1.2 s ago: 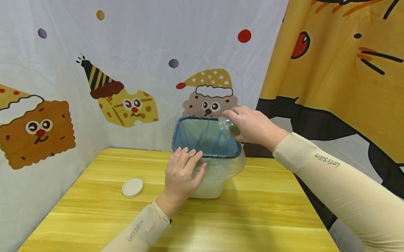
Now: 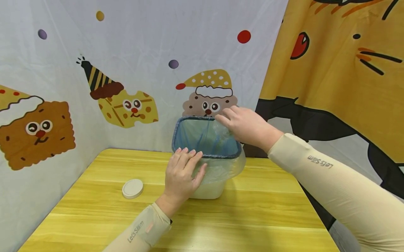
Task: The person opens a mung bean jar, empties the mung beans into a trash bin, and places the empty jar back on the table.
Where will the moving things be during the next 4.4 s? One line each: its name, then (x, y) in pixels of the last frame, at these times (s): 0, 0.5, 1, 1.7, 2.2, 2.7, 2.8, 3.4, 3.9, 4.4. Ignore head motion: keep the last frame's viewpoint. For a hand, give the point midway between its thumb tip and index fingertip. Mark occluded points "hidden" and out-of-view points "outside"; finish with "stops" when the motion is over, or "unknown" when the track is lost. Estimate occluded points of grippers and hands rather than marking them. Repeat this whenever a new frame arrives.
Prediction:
small clear plastic jar: (225, 128) (216, 136) (214, 139) (219, 127) (232, 115) (242, 105) (245, 105) (263, 109) (273, 117) (280, 130)
right hand: (225, 121) (215, 132) (211, 139) (218, 122) (229, 115) (243, 103) (246, 102) (263, 107) (273, 115) (280, 129)

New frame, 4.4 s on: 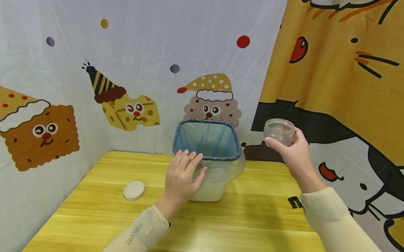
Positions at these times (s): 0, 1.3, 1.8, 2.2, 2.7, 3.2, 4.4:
small clear plastic jar: (279, 132) (279, 163) (278, 170) (277, 173) (275, 177) (272, 182) (255, 202)
left hand: (205, 161) (204, 164) (204, 166) (204, 167) (201, 168) (182, 175) (163, 208)
right hand: (279, 131) (277, 163) (276, 171) (275, 174) (274, 177) (270, 183) (253, 204)

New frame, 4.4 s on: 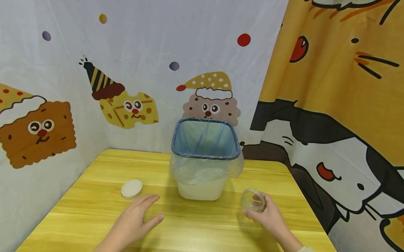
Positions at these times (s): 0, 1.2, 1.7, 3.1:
small clear plastic jar: (253, 202) (239, 211) (234, 211) (220, 213)
left hand: (162, 207) (162, 212) (163, 214) (163, 217)
right hand: (251, 203) (238, 213) (233, 214) (222, 215)

